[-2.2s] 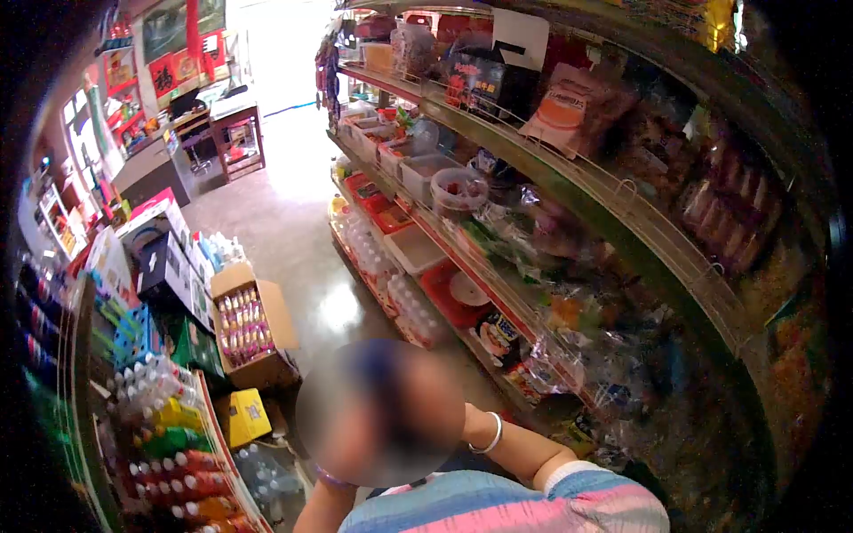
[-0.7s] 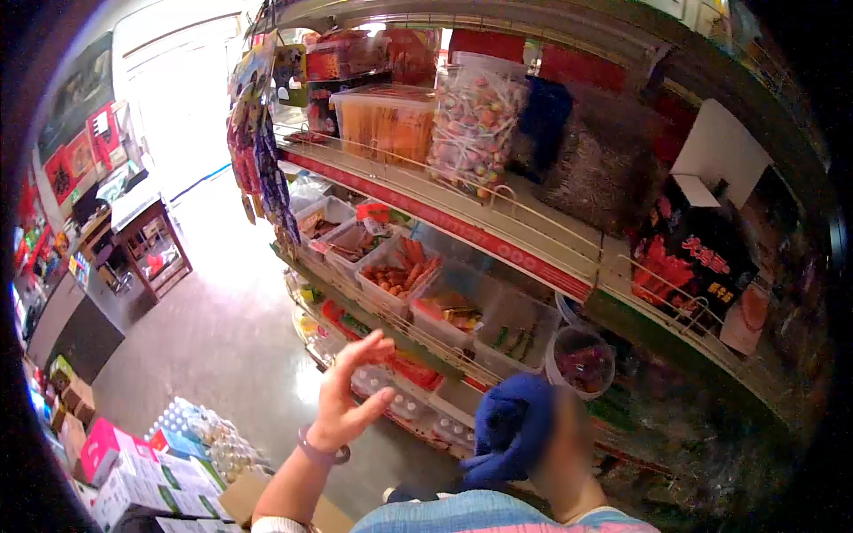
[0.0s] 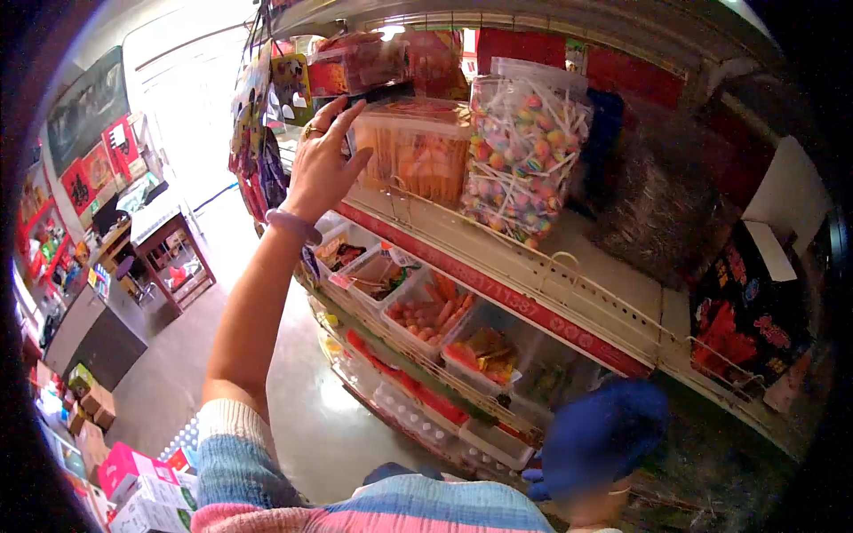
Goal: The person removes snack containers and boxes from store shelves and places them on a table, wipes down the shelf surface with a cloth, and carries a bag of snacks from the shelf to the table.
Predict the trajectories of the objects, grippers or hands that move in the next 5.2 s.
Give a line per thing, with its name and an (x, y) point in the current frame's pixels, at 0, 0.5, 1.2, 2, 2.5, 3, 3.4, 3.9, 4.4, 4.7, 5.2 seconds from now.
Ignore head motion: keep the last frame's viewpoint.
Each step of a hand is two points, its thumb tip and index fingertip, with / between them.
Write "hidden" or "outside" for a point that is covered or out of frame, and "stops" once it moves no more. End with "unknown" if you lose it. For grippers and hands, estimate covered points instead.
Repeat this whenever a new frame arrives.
dark blue cloth: (600, 437) (518, 349) (570, 160) (629, 253) (579, 112) (649, 255) (615, 258) (615, 258) (615, 258) (615, 258) hidden
clear jar of lollipops: (522, 153) (522, 153) (522, 153) (522, 153) (525, 140) (522, 137) (525, 142) (514, 126) (507, 79) (338, 123) (252, 338)
left hand: (365, 149)/(362, 103) (360, 125)/(358, 100) (435, 124)/(444, 78) (468, 103)/(461, 47) (499, 90)/(512, 63) (503, 85)/(510, 52) (497, 102)/(509, 48) (474, 140)/(479, 35) (419, 98)/outside (281, 205)/(262, 112) (226, 377)/(197, 305)
right hand: (639, 422)/(626, 388) (602, 338)/(602, 305) (671, 128)/(653, 85) (644, 235)/(637, 210) (633, 67)/(639, 44) (661, 247)/(661, 216) (561, 162)/(591, 113) (515, 156)/(564, 91) (530, 152)/(589, 44) (302, 212)/(412, 44) (249, 371)/(257, 295)

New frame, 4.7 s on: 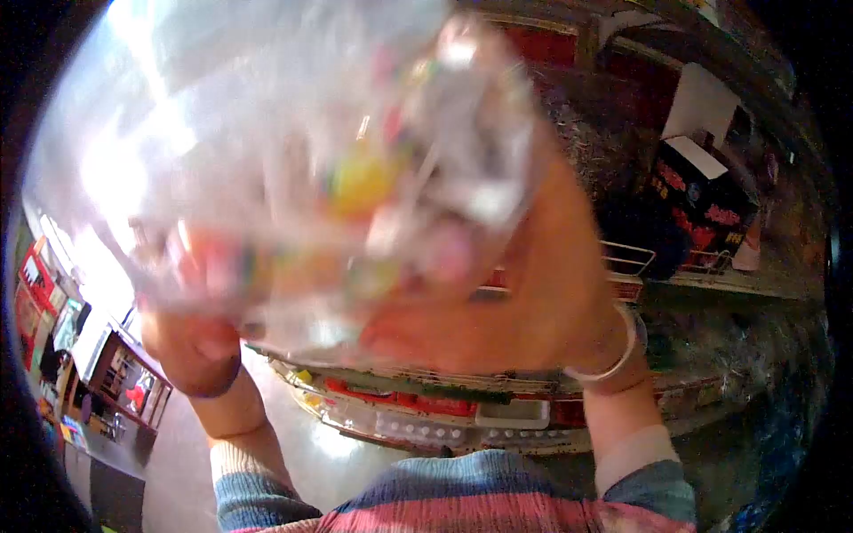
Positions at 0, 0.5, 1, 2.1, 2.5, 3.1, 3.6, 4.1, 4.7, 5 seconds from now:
clear jar of lollipops: (313, 180) (266, 448) (197, 484) (108, 424) (93, 392) (76, 348) (75, 340) (80, 338) (80, 338) hidden
left hand: (284, 307)/(209, 194) (278, 502)/(198, 442) (201, 509)/(152, 486) (106, 422)/(94, 425) (92, 398)/(77, 389) (74, 349)/(65, 345) (72, 343)/(66, 336) (75, 346)/(68, 340) (89, 319)/(86, 308) (103, 317)/(100, 305)
right hand: (388, 319)/(456, 68) (298, 484)/(259, 403) (211, 493)/(181, 450) (109, 413)/(99, 399) (92, 386)/(87, 372) (78, 343)/(74, 330) (75, 338)/(73, 324) (82, 339)/(82, 327) (121, 365)/(126, 363) (127, 369)/(132, 368)

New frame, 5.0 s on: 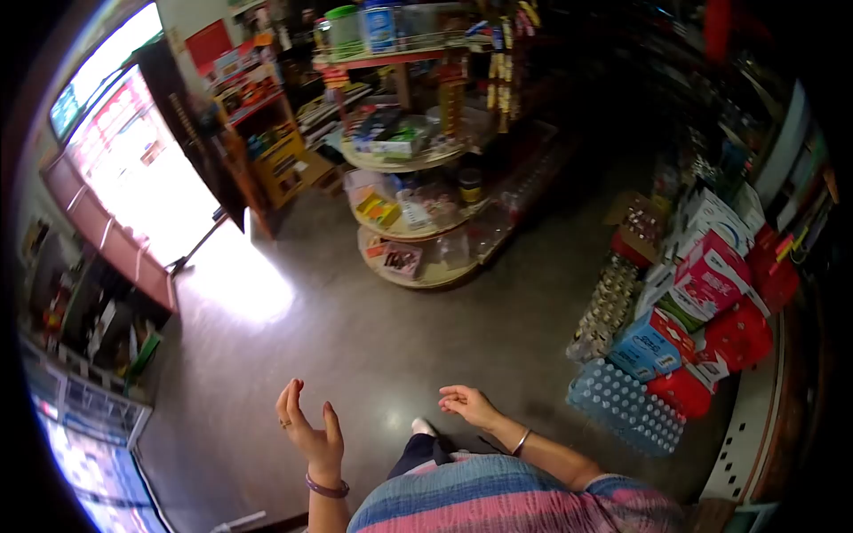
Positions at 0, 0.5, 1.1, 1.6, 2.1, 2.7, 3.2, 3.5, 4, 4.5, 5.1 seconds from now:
clear lidded box of orange snack strips: hidden hidden (535, 19) (535, 19) (535, 19) (539, 18) (549, 14) (572, 9) (599, 36) (620, 111) (613, 189)
left hand: (322, 405)/(295, 381) (412, 219)/(402, 190) (562, 144)/(564, 125) (571, 116)/(570, 100) (566, 62)/(566, 52) (546, 25)/(540, 9) (552, 20)/(541, 7) (580, 18)/(575, 3) (612, 61)/(610, 53) (635, 147)/(631, 147) (634, 228)/(631, 238)
right hand: (445, 402)/(440, 393) (499, 274)/(497, 266) (589, 231)/(588, 228) (600, 140)/(597, 137) (574, 44)/(571, 40) (536, 9)/(533, 15) (547, 2)/(545, 4) outside (604, 37)/(585, 35) (607, 105)/(589, 102) (573, 186)/(554, 195)

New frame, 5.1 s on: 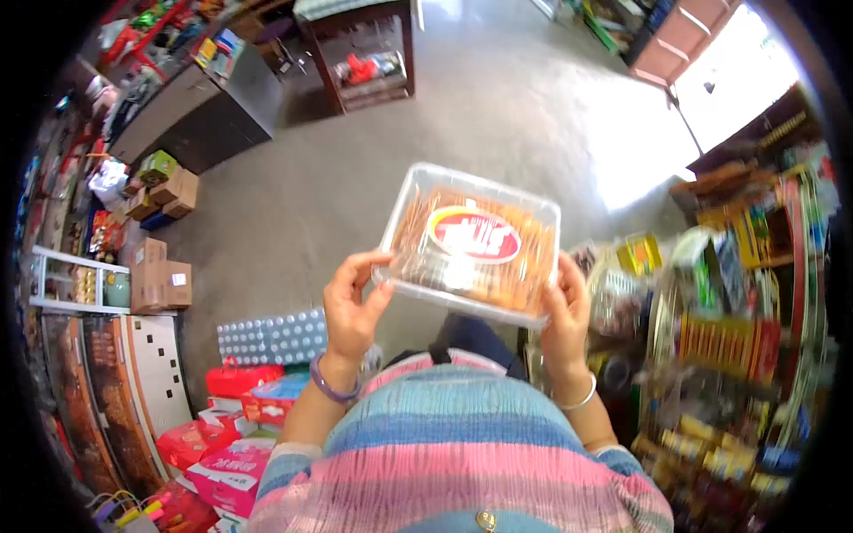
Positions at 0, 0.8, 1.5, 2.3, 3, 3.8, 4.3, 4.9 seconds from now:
clear lidded box of orange snack strips: (472, 245) (335, 56) outside outside stops
left hand: (390, 284)/(386, 257) (287, 65)/(286, 63) outside outside outside (520, 50)/(537, 41) (644, 283)/(669, 296) (632, 519)/(645, 532)
right hand: (544, 280)/(552, 248) (366, 42)/(375, 41) outside outside (365, 20)/(374, 21) (458, 167)/(470, 173) (478, 340)/(483, 351) outside

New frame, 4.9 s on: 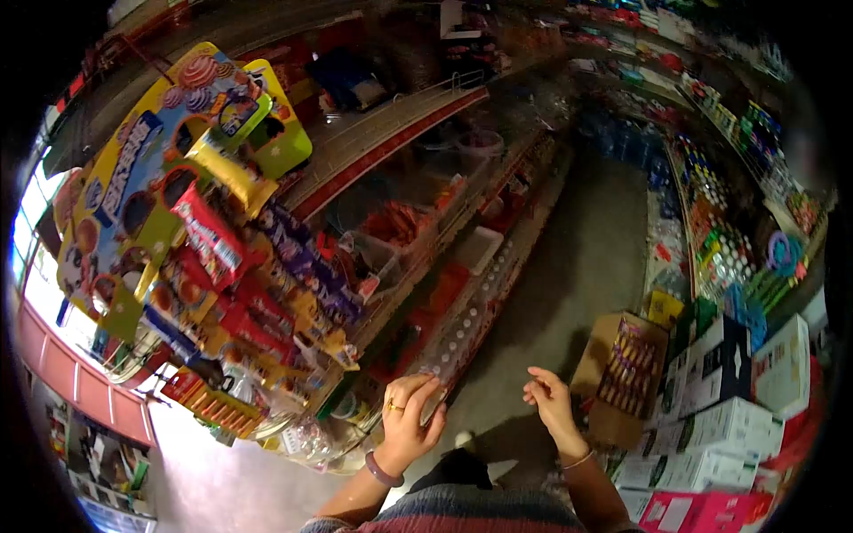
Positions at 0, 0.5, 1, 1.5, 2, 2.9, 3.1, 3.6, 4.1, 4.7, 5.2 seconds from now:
clear tub of red snack packets: hidden (273, 79) (273, 79) (278, 72) (278, 71) (444, 36) (480, 48) (535, 205) (546, 498) outside outside
red and white packet of lotus root slices: hidden hidden hidden hidden hidden hidden hidden (531, 172) (531, 172) outside outside
left hand: (440, 405)/(436, 383) (431, 259)/(425, 238) (411, 164)/(409, 134) (302, 111)/(279, 117) (285, 102)/(277, 106) (376, 65)/(400, 69) (450, 73)/(422, 93) (542, 265)/(503, 273) outside/(512, 528) outside outside
right hand: (531, 384)/(530, 369) (472, 181)/(462, 168) (366, 65)/(348, 61) (268, 37)/(263, 55) (274, 34)/(268, 42) (427, 19)/(420, 25) (466, 36)/(453, 40) (545, 151)/(496, 155) (536, 418)/(482, 419) outside outside

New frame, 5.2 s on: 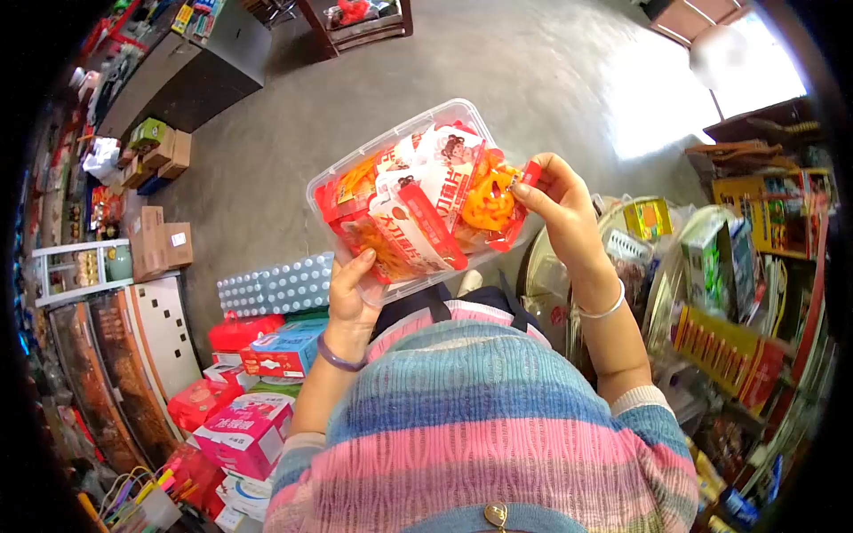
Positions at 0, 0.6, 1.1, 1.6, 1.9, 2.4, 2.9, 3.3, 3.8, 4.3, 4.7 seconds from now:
clear tub of red snack packets: (411, 200) (280, 86) outside outside outside (154, 10) (147, 12) (158, 7) hidden hidden hidden
red and white packet of lotus root slices: (477, 187) (343, 36) outside outside outside outside (146, 3) hidden hidden hidden hidden
left hand: (371, 252)/(363, 212) (274, 141)/(278, 124) (241, 24)/(247, 23) outside outside (142, 34)/(146, 31) (138, 34)/(132, 36) (161, 11)/(157, 9) outside outside (544, 17)/(565, 16)
right hand: (517, 187)/(524, 178) (343, 36)/(358, 17) outside outside outside (170, 4)/outside (161, 13)/(166, 3) (198, 2)/outside (328, 9)/(339, 9) (371, 86)/(382, 90) (460, 154)/(470, 163)

